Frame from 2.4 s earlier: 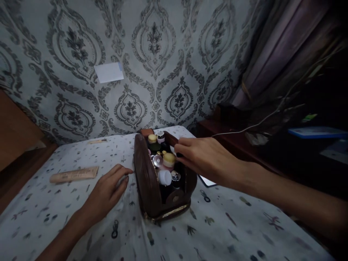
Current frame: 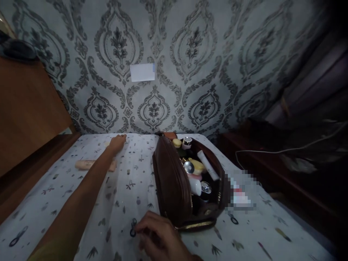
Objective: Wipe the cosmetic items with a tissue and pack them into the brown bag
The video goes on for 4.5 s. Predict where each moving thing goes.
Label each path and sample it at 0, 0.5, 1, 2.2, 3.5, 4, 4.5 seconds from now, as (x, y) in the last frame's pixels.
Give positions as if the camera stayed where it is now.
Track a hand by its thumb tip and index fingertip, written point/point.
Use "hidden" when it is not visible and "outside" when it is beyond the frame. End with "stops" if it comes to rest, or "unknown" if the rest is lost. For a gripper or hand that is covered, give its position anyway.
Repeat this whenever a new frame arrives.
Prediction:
large peach cosmetic tube: (94, 165) (94, 165) (94, 165) (134, 218) (140, 213) (135, 232) (136, 226)
slim beige tube with metallic cap: (119, 139) (132, 149) (119, 176) (119, 181) stops
white tissue: hidden hidden hidden (119, 241) (136, 253) (126, 242) (116, 233)
left hand: (127, 143)/(126, 138) (133, 156)/(135, 157) (129, 190)/(134, 187) (128, 197)/(125, 184) (143, 225)/(137, 198) unknown
right hand: (142, 238)/(131, 236) (135, 236)/(131, 237) (132, 219)/(136, 199) outside/(129, 251) (151, 250)/(143, 228) outside (139, 251)/(128, 247)

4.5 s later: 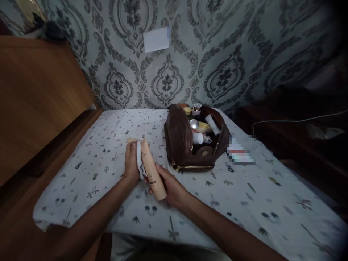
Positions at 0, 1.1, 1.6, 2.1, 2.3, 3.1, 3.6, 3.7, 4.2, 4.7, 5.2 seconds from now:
large peach cosmetic tube: (152, 170) (162, 160) (164, 170) (213, 147) (240, 122) (226, 90) (214, 98) (215, 101) (204, 108) (205, 106) (208, 104)
white tissue: (140, 159) (164, 167) (153, 153) (180, 184) (181, 178) (173, 173) (175, 177) (176, 177) (176, 180) stops
left hand: (136, 141)/(139, 144) (163, 169)/(168, 161) (153, 157)/(155, 149) (176, 185)/(179, 179) (180, 179)/(182, 174) (174, 176)/(171, 169) (177, 179)/(175, 173) (178, 180)/(177, 174) (175, 183)/(175, 175) (177, 183)/(177, 175) (179, 183)/(179, 177)
right hand: (155, 162)/(148, 166) (163, 155)/(161, 158) (163, 160)/(157, 159) (215, 136)/(205, 125) (234, 108)/(227, 104) (216, 88)/(221, 83) (207, 98)/(206, 95) (205, 104)/(202, 102) (209, 128)/(195, 110) (204, 126)/(193, 110) (211, 127)/(207, 118)

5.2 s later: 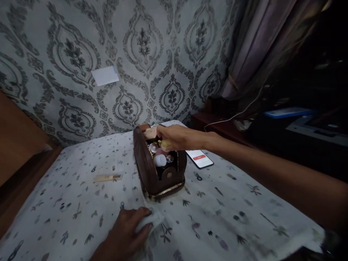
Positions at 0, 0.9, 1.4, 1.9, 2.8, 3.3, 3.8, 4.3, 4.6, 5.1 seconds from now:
right hand: (164, 149)/(158, 142) (154, 127)/(156, 122) (161, 136)/(155, 136) (158, 143)/(150, 141) (163, 148)/(164, 146) (159, 126)/(155, 123) (154, 136)/(155, 137) (163, 147)/(164, 148) (163, 145)/(165, 147) (162, 147)/(161, 145)

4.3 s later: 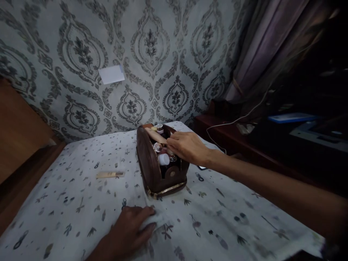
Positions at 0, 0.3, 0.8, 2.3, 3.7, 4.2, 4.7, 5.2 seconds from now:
slim beige tube with metallic cap: (110, 175) (110, 175) (110, 175) (110, 175) (110, 175) (115, 183) (120, 193) (126, 203)
white tissue: (153, 219) (153, 219) (152, 219) (120, 174) (120, 176) (119, 173) (125, 187) (122, 191)
left hand: (153, 224)/(154, 215) (152, 224)/(154, 215) (153, 225)/(154, 215) (117, 177)/(119, 169) (117, 180)/(119, 171) (115, 179)/(117, 173) (125, 193)/(129, 184) (123, 196)/(125, 195)
right hand: (167, 146)/(168, 147) (168, 144)/(170, 147) (167, 146)/(166, 144) (144, 188)/(149, 194) (163, 141)/(163, 141) (159, 145)/(156, 142) (126, 189)/(127, 188) (124, 203)/(128, 192)

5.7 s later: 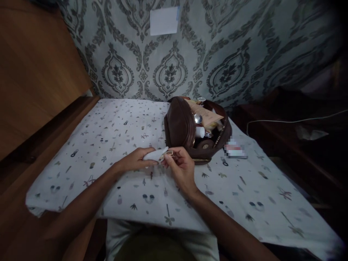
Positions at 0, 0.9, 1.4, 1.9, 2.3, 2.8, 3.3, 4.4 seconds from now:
slim beige tube with metallic cap: (164, 156) (151, 153) (156, 140) (147, 152) (159, 140) (168, 156) (165, 156) (223, 98)
white tissue: (156, 154) (141, 136) (155, 151) (141, 142) (153, 151) (155, 155) (145, 140) (148, 141)
left hand: (158, 163)/(156, 161) (141, 132)/(143, 143) (159, 149)/(159, 158) (143, 134)/(148, 144) (158, 151)/(159, 156) (161, 153)/(153, 169) (149, 139)/(145, 145) (155, 136)/(152, 154)
right hand: (165, 153)/(168, 153) (152, 163)/(154, 165) (155, 159)/(158, 161) (147, 167)/(149, 164) (152, 163)/(157, 156) (176, 149)/(177, 140) (181, 162)/(181, 167) (238, 97)/(230, 101)

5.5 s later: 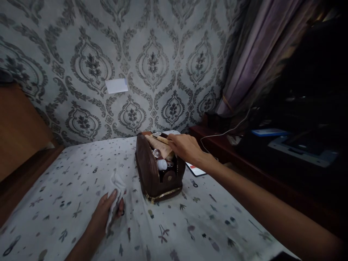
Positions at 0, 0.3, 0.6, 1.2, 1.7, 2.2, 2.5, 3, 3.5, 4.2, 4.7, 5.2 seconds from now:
white tissue: (116, 192) (117, 192) (117, 193) (108, 193) (140, 172) (141, 193) (111, 185) (107, 187) (100, 193) stops
left hand: (121, 188)/(121, 206) (123, 190)/(121, 208) (121, 189)/(120, 208) (113, 183)/(111, 187) (142, 177)/(140, 163) (141, 196)/(140, 180) (114, 188)/(112, 175) (114, 194)/(109, 182) (127, 200)/(127, 189) (127, 202)/(128, 191) (134, 194)/(135, 184) (143, 163)/(140, 160)
right hand: (169, 141)/(169, 142) (169, 142)/(170, 147) (170, 142)/(170, 146) (177, 189)/(170, 189) (182, 187)/(178, 181) (181, 189)/(178, 183) (200, 179)/(197, 174) (194, 173)/(203, 159) (195, 172)/(202, 159) (197, 172)/(204, 158) (197, 173)/(201, 160) (199, 145)/(193, 146)

